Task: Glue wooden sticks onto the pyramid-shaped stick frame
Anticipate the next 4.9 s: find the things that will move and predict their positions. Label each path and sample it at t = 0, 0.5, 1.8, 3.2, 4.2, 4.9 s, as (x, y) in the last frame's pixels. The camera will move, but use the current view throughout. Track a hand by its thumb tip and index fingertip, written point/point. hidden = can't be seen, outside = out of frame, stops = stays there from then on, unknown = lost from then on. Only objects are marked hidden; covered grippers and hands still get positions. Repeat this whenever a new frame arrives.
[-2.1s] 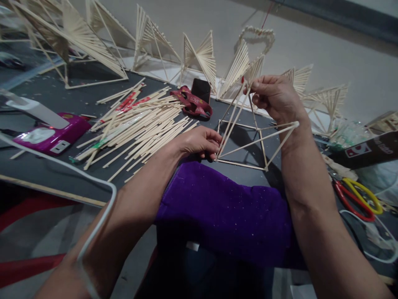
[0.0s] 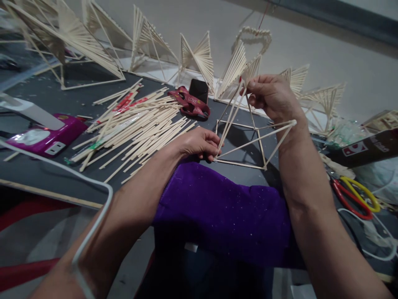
thin wooden stick: (231, 122) (231, 122) (229, 123) (229, 121) (230, 121) (299, 38)
left hand: (221, 154)/(221, 150) (220, 154)/(221, 149) (220, 156)/(221, 150) (220, 156)/(220, 150) (221, 156)/(221, 151) (212, 117)/(212, 113)

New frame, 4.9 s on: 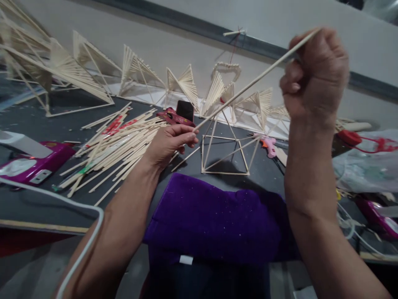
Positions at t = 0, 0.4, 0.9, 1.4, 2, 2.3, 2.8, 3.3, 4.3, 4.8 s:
thin wooden stick: (249, 86) (206, 164) (196, 143) (224, 160) (216, 153) (213, 152) (176, 131) (185, 145) (194, 146) (197, 147)
scissors with red and yellow handles: (338, 196) (338, 196) (338, 196) (315, 178) (320, 173) (327, 158) (230, 149) (228, 154) (229, 159) (231, 158)
left hand: (197, 136)/(197, 133) (202, 148)/(208, 141) (205, 142)/(202, 134) (227, 165)/(232, 163) (220, 157)/(223, 154) (219, 154)/(220, 150) (182, 132)/(182, 130) (196, 142)/(195, 139) (204, 143)/(200, 145) (209, 145)/(201, 146)
right hand: (312, 32)/(307, 48) (217, 145)/(217, 143) (204, 135)/(204, 136) (319, 182)/(319, 186) (319, 175)/(332, 176) (324, 163)/(326, 162) (224, 168)/(230, 148) (221, 174)/(229, 153) (228, 170)/(231, 162) (230, 170)/(235, 161)

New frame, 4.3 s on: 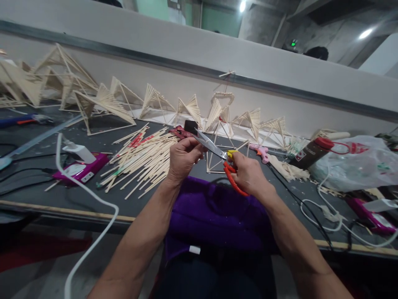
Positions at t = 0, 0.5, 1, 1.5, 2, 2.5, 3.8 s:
thin wooden stick: (201, 148) (203, 149) (209, 150) stops
left hand: (209, 145)/(205, 147) (212, 147)/(206, 148) (214, 150)/(214, 153) (216, 151)/(213, 153) (214, 152)/(215, 151) (214, 153)/(214, 156) (217, 152)/(215, 155)
right hand: (227, 168)/(229, 163) (228, 167)/(232, 162) (225, 169)/(232, 161) (233, 167)/(235, 164) (226, 170)/(234, 164) (233, 171)/(233, 165) (233, 169)/(237, 165)

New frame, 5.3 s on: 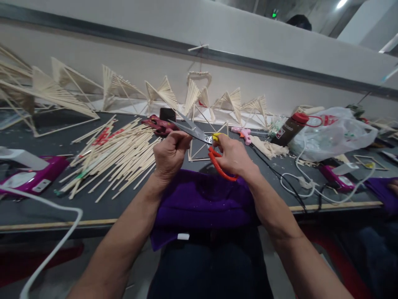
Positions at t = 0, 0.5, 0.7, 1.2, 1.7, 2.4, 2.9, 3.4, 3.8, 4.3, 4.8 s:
thin wooden stick: (188, 138) (187, 139) (190, 140) (190, 134) (190, 132) (193, 134) (194, 137) (194, 138) (195, 138) (196, 131) (174, 130)
scissors with red and yellow handles: (211, 142) (213, 145) (213, 146) (216, 141) (282, 132) (279, 152) (280, 157) (286, 159) stops
pink hot glue gun: (245, 134) (245, 134) (245, 134) (245, 134) (245, 134) (245, 134) (245, 134) (244, 132) (255, 139) stops
left hand: (192, 137)/(190, 139) (192, 140)/(192, 144) (193, 141)/(194, 145) (191, 138)/(192, 138) (190, 138)/(191, 138) (192, 139)/(192, 139) (194, 140)/(193, 141) (195, 141)/(195, 142) (194, 141)/(195, 142) (187, 134)/(189, 138) (177, 131)/(184, 134)
right hand: (210, 153)/(214, 146) (207, 157)/(216, 149) (208, 157)/(214, 149) (216, 149)/(218, 148) (270, 139)/(282, 139) (275, 158)/(285, 158) (277, 146)/(279, 147) (245, 138)/(251, 139) (260, 144)/(265, 145) (230, 130)/(229, 134) (172, 117)/(179, 121)

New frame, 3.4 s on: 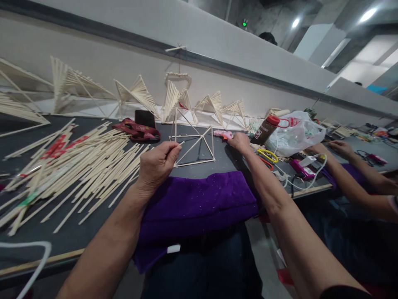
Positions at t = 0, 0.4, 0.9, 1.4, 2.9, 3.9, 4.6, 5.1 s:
thin wooden stick: (179, 145) (179, 145) (182, 139) (157, 139) (183, 134) (181, 137) (179, 138) (178, 139)
pink hot glue gun: (226, 135) (237, 142) (237, 143) stops
left hand: (180, 148)/(180, 149) (180, 148)/(180, 148) (172, 142)/(174, 146) (161, 140)/(169, 143) (178, 162)/(181, 156) (179, 165)/(182, 159) stops
right hand: (228, 141)/(233, 141) (242, 145)/(246, 147) (216, 136)/(214, 139) (156, 126)/(163, 129) (189, 113)/(183, 113) (187, 116)/(184, 118) (181, 114)/(179, 114) (179, 114)/(177, 110)

